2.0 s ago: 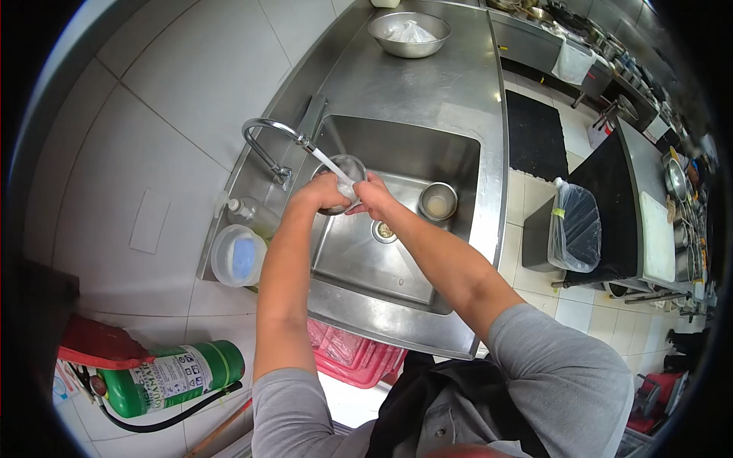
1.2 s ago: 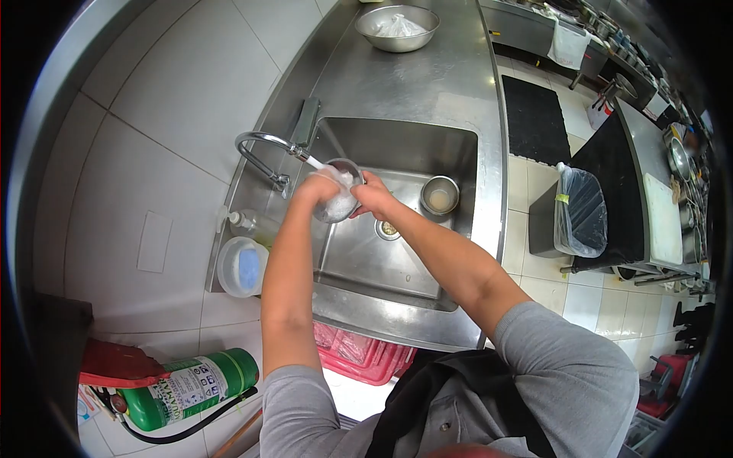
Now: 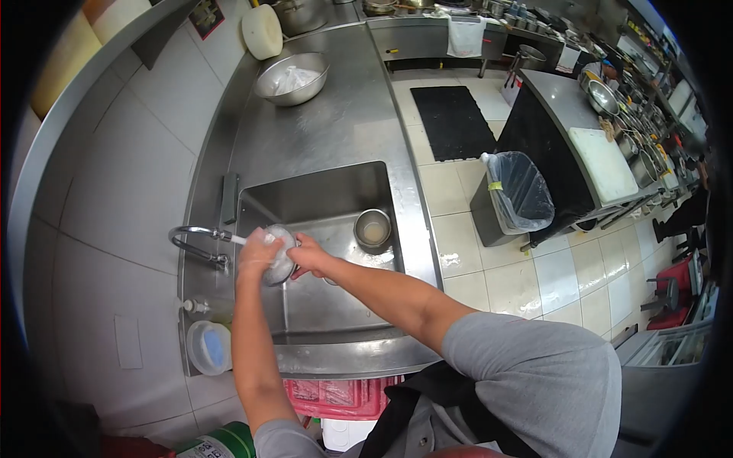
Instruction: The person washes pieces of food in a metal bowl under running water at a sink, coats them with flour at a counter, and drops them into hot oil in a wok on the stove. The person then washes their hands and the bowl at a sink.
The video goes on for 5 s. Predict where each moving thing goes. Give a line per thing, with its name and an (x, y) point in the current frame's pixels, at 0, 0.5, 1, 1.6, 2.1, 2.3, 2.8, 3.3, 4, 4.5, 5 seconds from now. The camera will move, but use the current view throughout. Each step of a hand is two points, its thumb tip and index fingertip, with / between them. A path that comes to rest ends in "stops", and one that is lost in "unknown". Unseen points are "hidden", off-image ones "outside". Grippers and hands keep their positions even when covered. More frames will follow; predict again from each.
small metal bowl: (276, 254) (303, 241) (366, 235) (405, 250) (385, 222) (383, 221) (345, 228) (314, 233) (252, 240) (314, 250) (368, 245)
white food pieces: (276, 250) (302, 242) (364, 240) (404, 249) (394, 230) (388, 219) (351, 226) (321, 231) (256, 234) (316, 253) (365, 247)
left hand: (283, 242)/(267, 235) (217, 268)/(222, 263) (250, 239)/(239, 235) (400, 271)/(395, 233) (382, 222)/(370, 203) (386, 230)/(368, 213) unknown
right hand: (287, 252)/(288, 238) (312, 243)/(309, 237) (382, 242)/(378, 228) (412, 255)/(411, 240) (376, 231)/(374, 197) (398, 242)/(395, 216) unknown

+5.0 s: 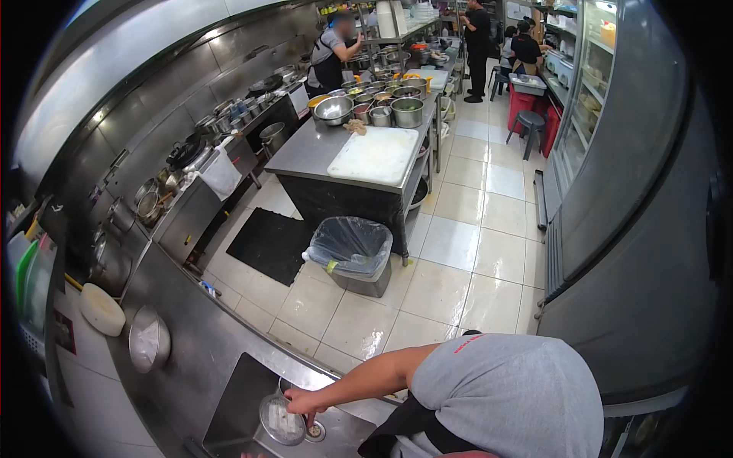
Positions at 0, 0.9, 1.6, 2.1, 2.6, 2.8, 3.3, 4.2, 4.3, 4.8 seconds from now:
small metal bowl: (282, 419) (270, 409) (281, 415) (386, 333) (543, 219) (561, 216) (579, 205) (537, 128) (531, 121) (517, 93)
white food pieces: (282, 421) hidden hidden (391, 332) (542, 220) (559, 219) (575, 207) (535, 128) (529, 121) (516, 93)
left hand: (258, 457)/(244, 453) (282, 412)/(258, 413) (280, 414)/(254, 416) (400, 340)/(366, 322) (419, 316)/(412, 316) (421, 316)/(414, 320) (457, 198)/(451, 201) (482, 140)/(477, 144) (481, 133)/(476, 136) (479, 97)/(476, 100)
right hand: (290, 413)/(282, 405) (267, 429)/(249, 415) (273, 429)/(260, 419) (396, 326)/(381, 323) (554, 222)/(550, 217) (572, 222)/(568, 216) (589, 210)/(586, 206) (544, 130)/(541, 130) (538, 123)/(535, 123) (523, 93)/(520, 94)

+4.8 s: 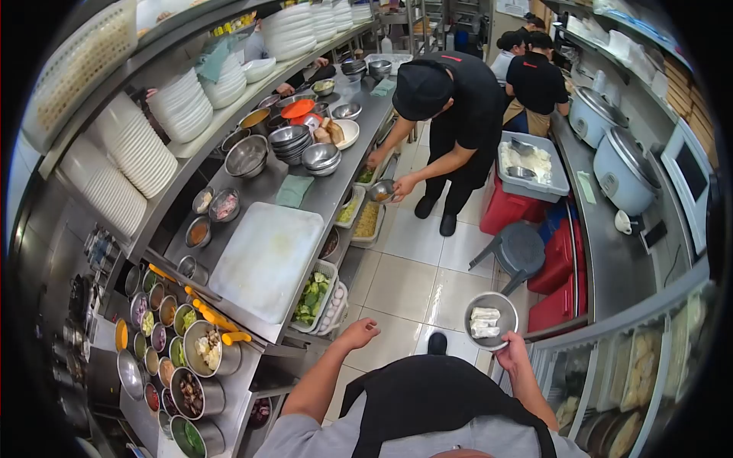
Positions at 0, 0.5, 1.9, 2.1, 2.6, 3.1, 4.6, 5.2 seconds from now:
small metal bowl: (490, 321) (388, 224) outside hidden hidden hidden outside (559, 380)
white food pieces: (486, 323) (388, 226) outside hidden hidden hidden outside (555, 384)
left hand: (378, 329)/(374, 323) (361, 272)/(348, 264) outside unknown
right hand: (503, 335)/(499, 320) (413, 222)/(400, 209) outside unknown

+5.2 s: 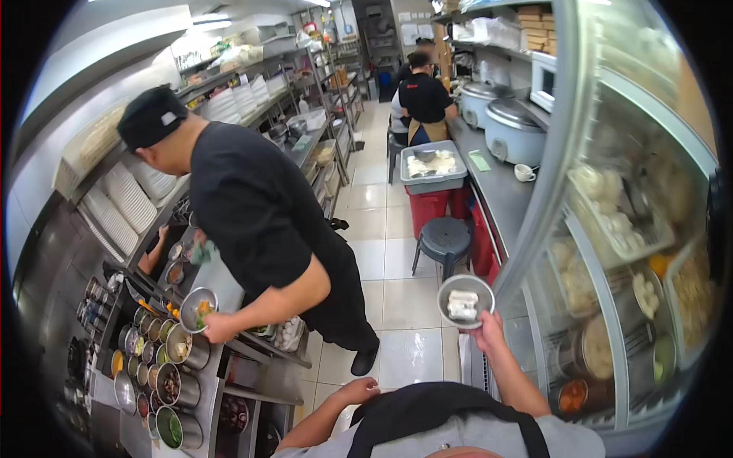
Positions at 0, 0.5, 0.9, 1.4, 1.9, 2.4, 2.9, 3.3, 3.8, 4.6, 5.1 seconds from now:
small metal bowl: (465, 301) (413, 231) (386, 178) (355, 147) (329, 112) (318, 108) (320, 107) (319, 108) (326, 105) (318, 105) (315, 105)
white food pieces: (463, 306) (413, 234) (386, 181) (354, 148) (328, 113) (320, 103) (324, 107) (317, 99) (300, 118) stops
left hand: (379, 390)/(375, 384) (393, 240)/(392, 240) (362, 183)/(361, 184) (329, 145)/(327, 145) (305, 139)/(303, 136) (321, 105)/(317, 101) (326, 108)/(321, 106) (322, 99)/(315, 101) (303, 115)/(296, 121) (305, 118)/(299, 121) (309, 120)/(301, 122)
right hand: (478, 316)/(478, 300) (427, 233)/(425, 229) (398, 176)/(393, 176) (364, 144)/(363, 144) (336, 109)/(333, 109) (324, 105)/(321, 107) (325, 104)/(322, 106) (323, 104)/(319, 107) (330, 101)/(327, 104) (323, 101)/(319, 104) (318, 101)/(315, 103)

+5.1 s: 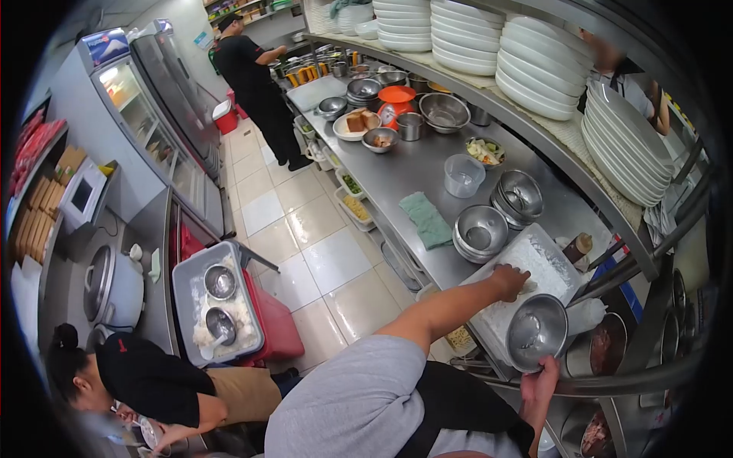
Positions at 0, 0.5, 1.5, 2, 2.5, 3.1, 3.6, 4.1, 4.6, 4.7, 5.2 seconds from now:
small metal bowl: (536, 333) (541, 331) (532, 344) (537, 338) (537, 332) (543, 331) (541, 332) (556, 317) (557, 318) (560, 319) (571, 315)
left hand: (512, 297)/(523, 276) (514, 284)/(511, 278) (530, 301)/(536, 296) (526, 318)/(534, 311) (521, 316)/(529, 305) (512, 336)/(526, 328) (519, 343)/(537, 335) (526, 339)/(547, 333) (531, 342)/(551, 333) (537, 331)/(553, 316) (533, 325)/(548, 317)
right hand: (543, 358)/(547, 343) (546, 354)/(551, 336) (536, 369)/(542, 355) (541, 364)/(546, 357) (541, 356)/(546, 347) (546, 357)/(553, 339) (546, 357)/(558, 338) (559, 343)/(570, 328) (560, 344)/(571, 330) (562, 345)/(573, 331) (568, 343)/(580, 331)

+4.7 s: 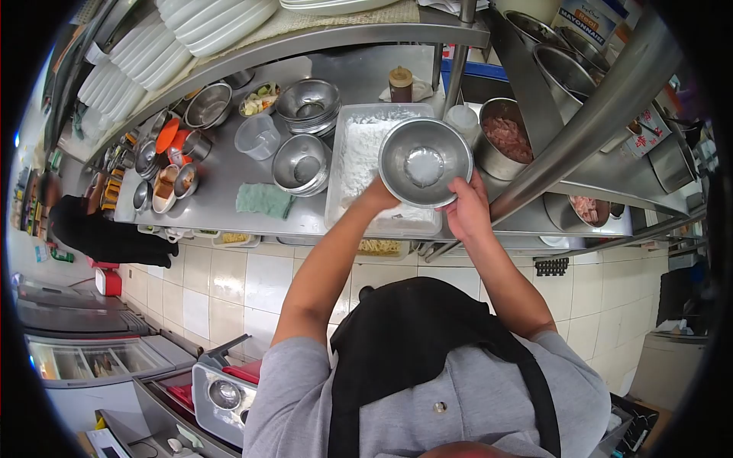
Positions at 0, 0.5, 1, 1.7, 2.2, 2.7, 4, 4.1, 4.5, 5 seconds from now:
small metal bowl: (425, 163) (432, 149) (427, 146) (363, 152) (293, 133) (412, 136) (401, 131) (402, 131) (397, 132) (394, 134)
white food pieces: hidden hidden hidden hidden hidden (377, 150) (399, 138) (399, 138) (395, 138) (390, 140)
left hand: (423, 188)/(424, 162) (424, 181)/(430, 163) (410, 193)/(412, 184) (420, 193)/(422, 174) (415, 199)/(419, 184) (379, 163)/(376, 138) (380, 195)/(388, 177) (378, 201)/(383, 187) (392, 190)/(394, 172) (381, 200)/(385, 188)
right hand: (452, 182)/(452, 158) (457, 173)/(460, 151) (450, 168)/(451, 150) (392, 168)/(391, 148) (325, 139)/(312, 109) (435, 151)/(448, 124) (424, 143)/(431, 119) (424, 144)/(432, 121) (420, 142)/(428, 119) (416, 148)/(423, 123)

